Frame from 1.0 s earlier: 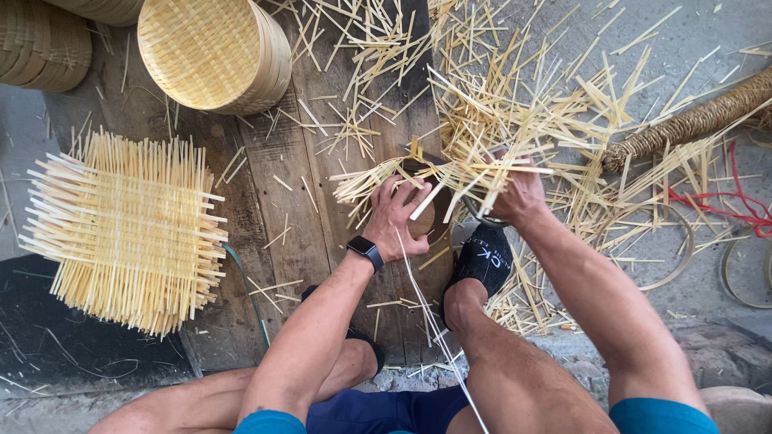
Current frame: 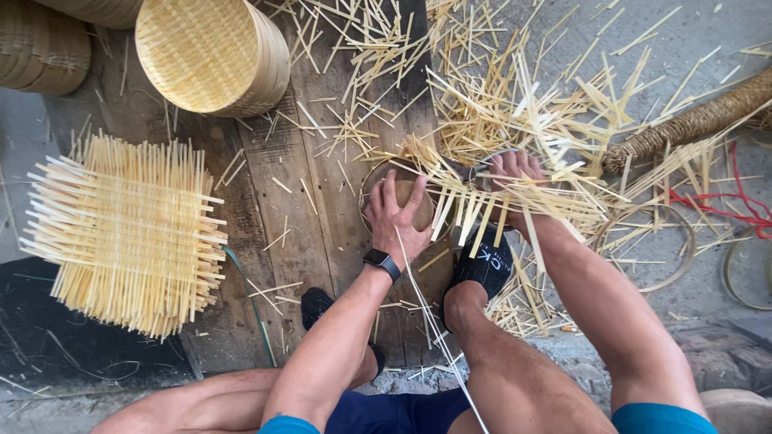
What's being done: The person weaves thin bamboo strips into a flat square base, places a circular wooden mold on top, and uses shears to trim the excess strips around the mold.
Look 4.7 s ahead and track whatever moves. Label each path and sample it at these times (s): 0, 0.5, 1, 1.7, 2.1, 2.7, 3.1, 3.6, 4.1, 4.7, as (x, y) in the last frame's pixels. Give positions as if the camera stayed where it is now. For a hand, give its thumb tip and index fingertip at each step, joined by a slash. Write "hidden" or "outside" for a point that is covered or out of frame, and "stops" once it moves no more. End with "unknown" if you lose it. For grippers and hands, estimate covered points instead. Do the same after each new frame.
large metal shears: (473, 178) (477, 181) (484, 177) (491, 170) (600, 183) (577, 152) (476, 186) (535, 155) (530, 160) (530, 160)
round wooden mold: (404, 203) (410, 202) (407, 204) (417, 204) (402, 198) (412, 215) stops
round woven bamboo tray: (404, 203) (410, 202) (407, 204) (417, 204) (402, 198) (412, 215) stops
bunch of bamboo strip offcuts: (495, 193) (494, 193) (484, 183) (495, 171) (497, 138) (626, 94) (614, 96) stops
left hand: (432, 226)/(424, 175) (419, 242)/(439, 195) (407, 248)/(435, 203) (421, 239)/(449, 199) (431, 228)/(412, 172) (420, 250)/(434, 196) (412, 250)/(444, 205) (404, 161)/(396, 160) (428, 165)/(419, 163) (373, 205)/(368, 196)
right hand: (492, 184)/(500, 168) (488, 181)/(500, 162) (497, 188)/(512, 170) (505, 172)/(523, 160) (592, 203)/(602, 223) (560, 158)/(579, 170) (491, 196)/(514, 184) (504, 196)/(523, 172) (456, 193)/(461, 196) (454, 218)/(454, 217)

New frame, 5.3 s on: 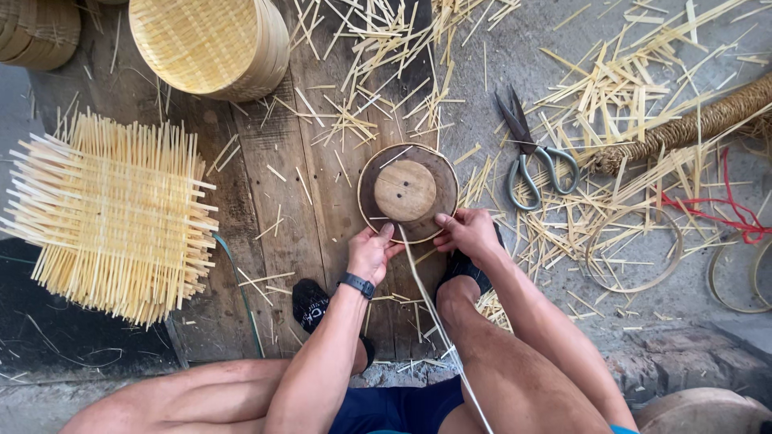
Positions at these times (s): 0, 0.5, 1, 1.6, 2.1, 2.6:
round wooden mold: (408, 193) (420, 194) (417, 212) (447, 217) (415, 197) hidden
round woven bamboo tray: (408, 193) (410, 189) (409, 206) (378, 198) (362, 187) (387, 190)
left hand: (390, 225)/(392, 222) (391, 226)/(387, 195) (408, 185)/(404, 174) (325, 171)/(332, 205) (311, 146)/(326, 153) (435, 225)/(427, 201)
right hand: (438, 217)/(438, 226) (421, 220)/(453, 181) (395, 251)/(441, 195) (469, 222)/(458, 207) (450, 203)/(431, 216) (450, 228)/(451, 224)

